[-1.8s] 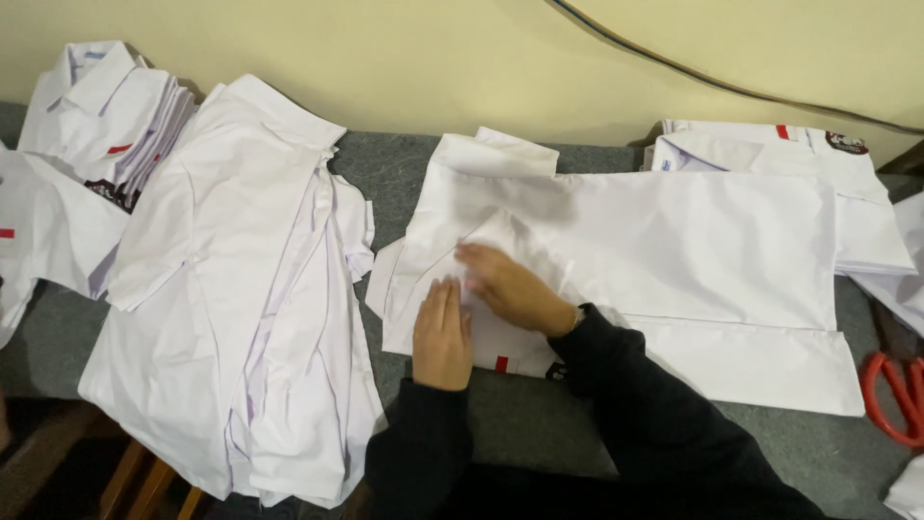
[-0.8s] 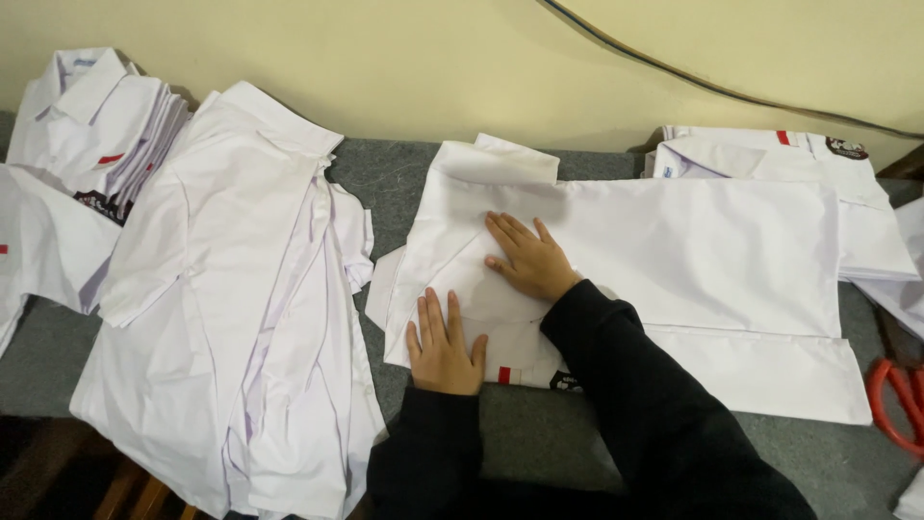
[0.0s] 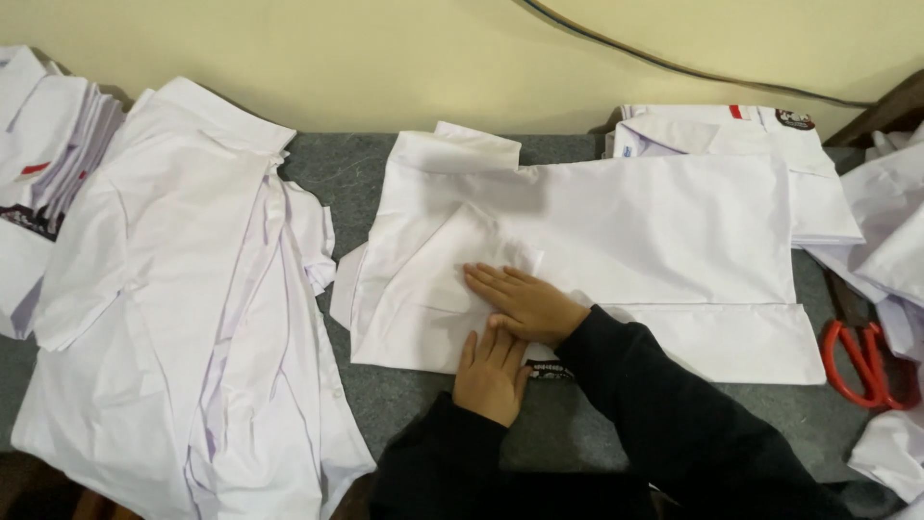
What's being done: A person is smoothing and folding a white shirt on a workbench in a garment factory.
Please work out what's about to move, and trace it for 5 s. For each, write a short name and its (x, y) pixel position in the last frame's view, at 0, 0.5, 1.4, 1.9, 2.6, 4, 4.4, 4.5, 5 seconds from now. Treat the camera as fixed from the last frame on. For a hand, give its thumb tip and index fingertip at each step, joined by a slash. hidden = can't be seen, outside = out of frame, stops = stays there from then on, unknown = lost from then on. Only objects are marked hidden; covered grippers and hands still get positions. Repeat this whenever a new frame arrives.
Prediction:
left hand: (532, 365)/(527, 332) (525, 367)/(538, 332) (522, 346)/(526, 332) (531, 357)/(533, 324) (528, 356)/(533, 316) (573, 355)/(575, 313) (572, 356)/(574, 313) (572, 365)/(569, 314) (421, 351)/(384, 318)
right hand: (484, 329)/(464, 281) (483, 276)/(474, 232) (536, 308)/(525, 286) (547, 359)/(534, 319) (553, 362)/(556, 314) (702, 346)/(718, 304) (718, 335)/(758, 301) stops

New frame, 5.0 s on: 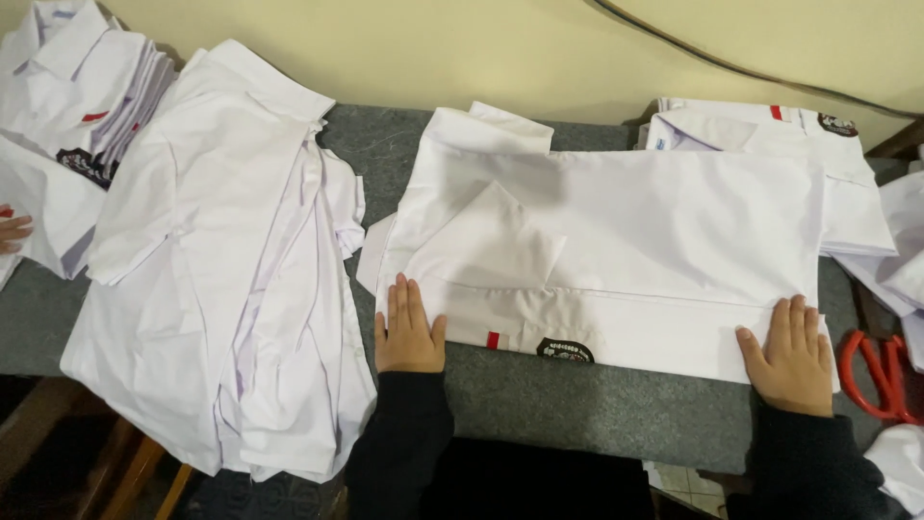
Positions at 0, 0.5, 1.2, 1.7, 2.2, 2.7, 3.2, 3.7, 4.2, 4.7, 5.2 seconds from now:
white short-sleeved uniform shirt: (606, 257) (606, 257) (607, 257) (615, 252) (615, 245) (620, 239) (616, 244) stops
left hand: (442, 316)/(409, 282) (392, 296)/(384, 275) (369, 296)/(365, 310) (413, 233)/(402, 234) (476, 216)/(465, 204) (451, 210)/(460, 207) (445, 270)/(440, 240) (443, 285)/(431, 246) (438, 227)/(425, 213) (442, 234)/(430, 216) (442, 226)/(433, 213)
right hand: (743, 332)/(786, 302) (742, 332)/(785, 303) (742, 332)/(787, 303) (695, 285)/(705, 256) (549, 248)/(569, 235) (553, 256)/(567, 233) (532, 312)/(528, 303) (528, 326)/(526, 314) (545, 265)/(549, 262) (540, 286)/(546, 275) (553, 273)/(551, 263)

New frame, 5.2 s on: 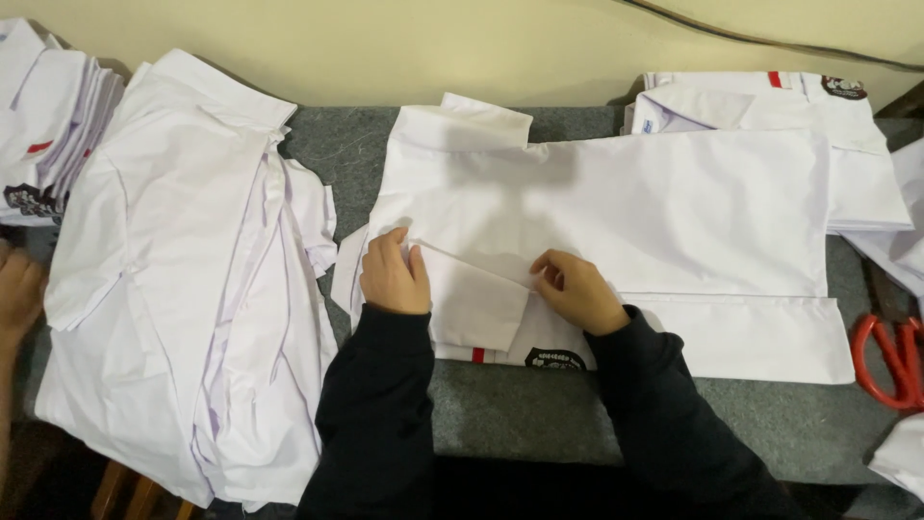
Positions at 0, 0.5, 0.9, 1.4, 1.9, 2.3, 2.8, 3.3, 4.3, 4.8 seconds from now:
white short-sleeved uniform shirt: (601, 250) (603, 248) (602, 250) (594, 254) (597, 257) (585, 256) (584, 255) (585, 260) (595, 261) (595, 262)
left hand: (415, 244)/(403, 231) (473, 294)/(464, 259) (468, 302)/(434, 249) (476, 304)/(435, 244) (485, 327)/(464, 277) (484, 327)/(464, 277) (483, 329)/(463, 278) (483, 326)/(460, 276) (361, 311)/(348, 335) (353, 318)/(351, 331)
right hand: (537, 284)/(535, 272) (469, 325)/(467, 278) (465, 336)/(471, 284) (491, 333)/(484, 281) (517, 373)/(524, 311) (603, 362)/(604, 308) (744, 341)/(757, 297) (756, 335)/(803, 298) stops

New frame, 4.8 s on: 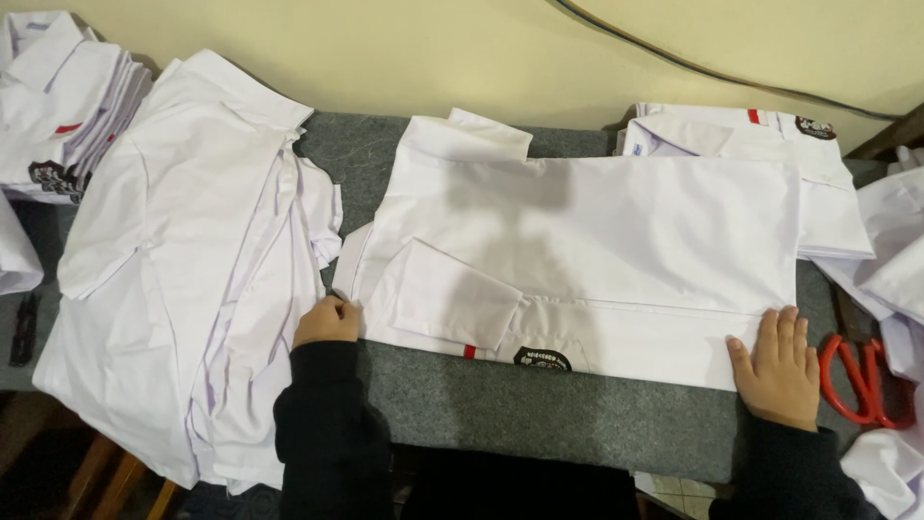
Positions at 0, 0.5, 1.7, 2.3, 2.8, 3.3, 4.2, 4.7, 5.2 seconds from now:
white short-sleeved uniform shirt: (585, 266) (583, 265) (581, 274) (568, 301) (566, 300) (560, 298) (567, 302) stops
left hand: (353, 303)/(349, 316) (357, 288)/(347, 316) (343, 329)/(332, 352) (331, 351)/(318, 357) (388, 206)/(375, 200) (395, 184)/(378, 198) (383, 196)/(376, 206) (414, 212)/(416, 213) (408, 212)/(383, 181)
right hand: (734, 342)/(774, 311) (732, 341)/(772, 311) (796, 410)/(783, 392) (791, 437)/(779, 412) (788, 242)/(812, 236) (788, 216)/(796, 234) (784, 231)/(796, 235) stops

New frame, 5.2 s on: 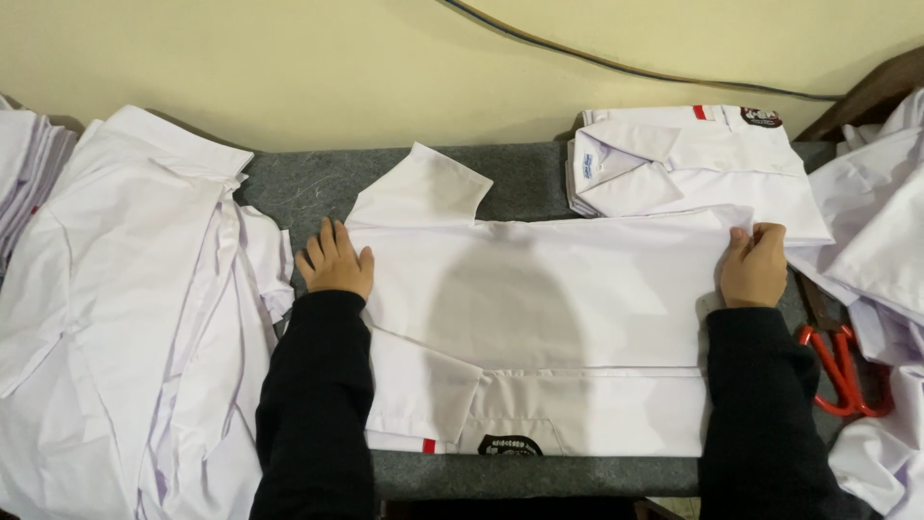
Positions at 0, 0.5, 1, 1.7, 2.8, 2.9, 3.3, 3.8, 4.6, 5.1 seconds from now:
white short-sleeved uniform shirt: (541, 328) (538, 328) (539, 331) (540, 329) (548, 332) (548, 333) (544, 334) (553, 363) (545, 363) (545, 361)
left hand: (366, 252)/(336, 223) (304, 204)/(308, 228) (349, 234)/(343, 230) (330, 230)/(331, 234) (350, 239)/(339, 228) (352, 239)/(350, 238) (338, 237)/(336, 244) (328, 296)/(315, 303) (329, 332)/(320, 326) (330, 340)/(319, 335)
right hand: (742, 229)/(754, 235) (737, 230)/(755, 227) (739, 232)/(756, 234) (742, 247)/(758, 256) (738, 249)/(754, 245) (738, 248)/(745, 249) (744, 262)/(755, 265) (800, 333)/(775, 322) (775, 369)/(764, 356) (782, 338)/(767, 332)

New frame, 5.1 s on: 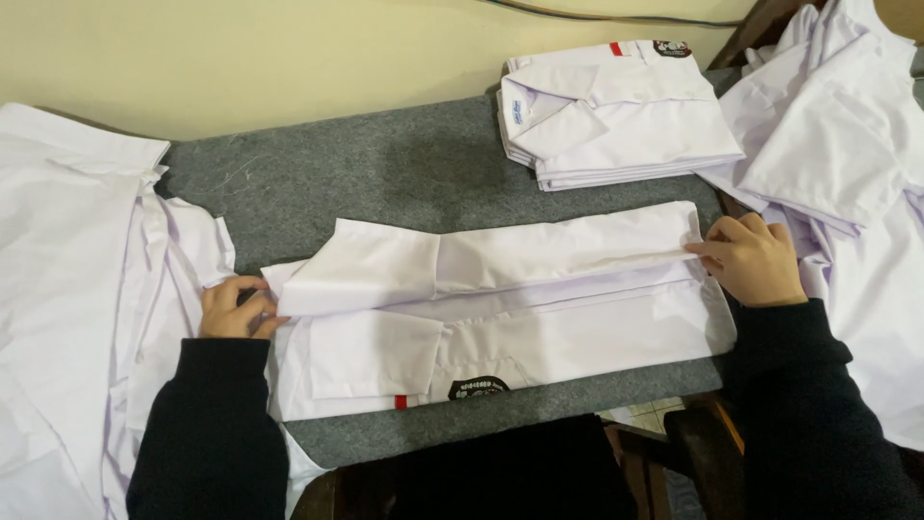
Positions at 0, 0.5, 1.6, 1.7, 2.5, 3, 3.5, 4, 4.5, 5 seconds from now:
left hand: (283, 321)/(271, 318) (314, 235)/(307, 231) (261, 331)/(262, 341) (264, 323)/(266, 347) (289, 337)/(285, 356) (262, 269)/(255, 280) (273, 267)/(248, 258) (269, 267)/(257, 267) (264, 270)/(254, 266) (261, 274)/(263, 273)
right hand: (706, 251)/(693, 248) (657, 288)/(651, 248) (656, 293)/(642, 262) (660, 286)/(650, 260) (662, 278)/(657, 270) (703, 208)/(706, 224) (670, 201)/(684, 198) (680, 198)/(693, 200) (678, 194)/(678, 198) (667, 198)/(685, 202)

